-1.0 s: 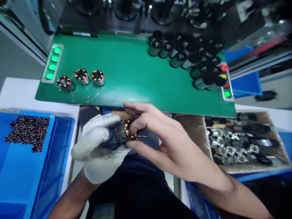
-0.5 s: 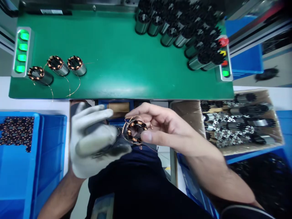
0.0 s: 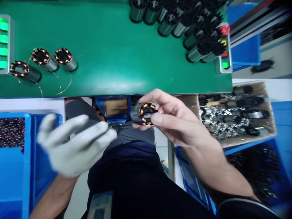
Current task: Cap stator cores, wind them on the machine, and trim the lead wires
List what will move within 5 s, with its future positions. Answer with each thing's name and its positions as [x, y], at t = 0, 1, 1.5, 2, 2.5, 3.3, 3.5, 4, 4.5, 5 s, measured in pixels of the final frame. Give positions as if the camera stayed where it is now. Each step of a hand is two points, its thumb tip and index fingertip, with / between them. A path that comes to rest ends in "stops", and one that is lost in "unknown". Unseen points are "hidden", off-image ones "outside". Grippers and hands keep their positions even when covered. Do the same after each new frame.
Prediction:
copper-wound stator: [145, 114] [124, 134] [123, 131] [115, 134] [113, 129] [116, 137] [115, 143] [129, 140] [122, 143] [121, 140]
left hand: [110, 135]/[114, 135] [124, 130]/[122, 131] [130, 146]/[123, 113] [124, 134]/[121, 123] [131, 132]/[116, 118] [122, 132]/[119, 129] [121, 134]/[123, 130] [132, 144]/[124, 130] [126, 141]/[132, 132] [125, 141]/[129, 132]
right hand: [144, 124]/[139, 107] [128, 148]/[121, 117] [127, 142]/[124, 109] [147, 110]/[145, 116] [128, 136]/[129, 131] [118, 133]/[122, 130] [120, 136]/[123, 134] [132, 136]/[140, 140] [142, 144]/[137, 142] [141, 156]/[147, 142]

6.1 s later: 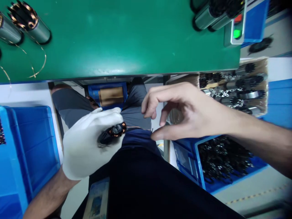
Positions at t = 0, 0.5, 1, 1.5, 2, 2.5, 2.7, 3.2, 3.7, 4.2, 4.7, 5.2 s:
copper-wound stator: [114, 131] [24, 100] outside hidden hidden hidden hidden hidden hidden hidden hidden hidden
steel stator core: hidden hidden hidden hidden hidden outside outside [273, 97] [278, 100] [281, 101] [274, 104] [277, 105]
steel stator core: hidden hidden hidden hidden hidden [289, 78] [283, 102] [258, 106] [266, 108] [271, 107] [265, 110] [263, 106]
black plastic end cap: hidden hidden hidden hidden hidden [271, 151] [282, 146] outside [291, 106] [288, 106] [284, 108] [276, 105]
left hand: [117, 131]/[122, 120] [60, 105]/[52, 102] [83, 94]/[66, 75] [197, 116]/[194, 113] [229, 81]/[227, 75] outside outside outside/[272, 95] outside/[284, 94] outside outside/[286, 97] outside/[274, 94]

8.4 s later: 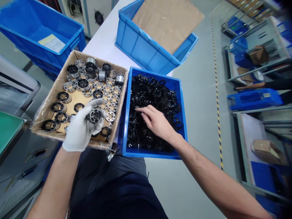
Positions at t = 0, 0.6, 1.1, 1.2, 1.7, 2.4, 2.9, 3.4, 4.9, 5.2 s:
steel stator core: [94, 116] [101, 120] [96, 121] [95, 122] [98, 117] [95, 123] [92, 122] hidden hidden hidden
steel stator core: hidden hidden hidden hidden hidden hidden [99, 115] hidden [90, 102] [90, 102]
black plastic end cap: hidden [114, 111] [109, 114] [108, 115] [102, 116] [99, 118] hidden hidden hidden hidden
black plastic end cap: hidden [128, 112] [127, 111] [126, 112] [118, 118] [124, 112] [110, 115] [104, 115] [94, 103] [94, 103]
black plastic end cap: hidden hidden hidden hidden hidden hidden hidden hidden [121, 97] [114, 101]
left hand: [96, 104]/[101, 102] [118, 123]/[111, 115] [110, 116]/[103, 117] [99, 111]/[102, 112] [95, 109]/[104, 100] [112, 117]/[109, 117] [104, 115]/[103, 112] unknown
right hand: [141, 115]/[135, 112] [122, 121]/[112, 109] [108, 112]/[108, 111] [108, 112]/[107, 111] [105, 113]/[100, 116] [103, 115]/[115, 118] [106, 117]/[108, 110] [107, 111]/[102, 111] [120, 94]/[116, 92] [114, 103]/[115, 100]

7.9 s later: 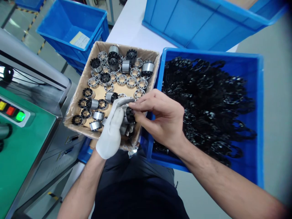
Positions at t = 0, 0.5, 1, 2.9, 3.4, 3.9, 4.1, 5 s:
steel stator core: [124, 129] [106, 115] [117, 115] [121, 121] [123, 118] [126, 120] [126, 119] [122, 126]
black plastic end cap: hidden hidden hidden [140, 113] hidden hidden hidden [131, 112]
black plastic end cap: hidden hidden hidden [154, 129] [149, 127] [149, 127] [147, 127] [155, 127]
left hand: [120, 108]/[131, 99] [119, 115]/[114, 106] [129, 118]/[120, 102] [112, 108]/[131, 100] [121, 111]/[132, 97] [125, 112]/[136, 100] [124, 111]/[135, 99] [114, 104]/[127, 103]
right hand: [132, 109]/[127, 113] [149, 100]/[138, 94] [165, 115]/[163, 109] [132, 123]/[126, 113] [131, 119]/[132, 118] [132, 120]/[131, 121] [130, 119]/[130, 117] [131, 124]/[131, 107]

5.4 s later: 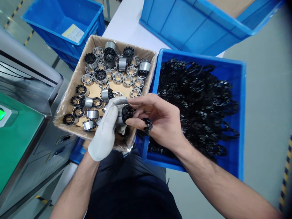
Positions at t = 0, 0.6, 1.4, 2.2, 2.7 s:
steel stator core: [120, 128] [92, 116] hidden hidden hidden
steel stator core: [120, 114] [105, 110] hidden hidden hidden
black plastic end cap: [128, 114] [110, 110] hidden hidden hidden
black plastic end cap: [146, 127] [153, 124] [128, 100] [134, 91] hidden
left hand: [113, 105]/[127, 99] [107, 113]/[102, 108] [97, 94]/[97, 87] [111, 108]/[111, 105] [115, 108]/[115, 106]
right hand: [123, 124]/[126, 108] [126, 118]/[128, 113] [124, 92]/[107, 95] [135, 84]/[124, 87] [166, 122]/[162, 111]

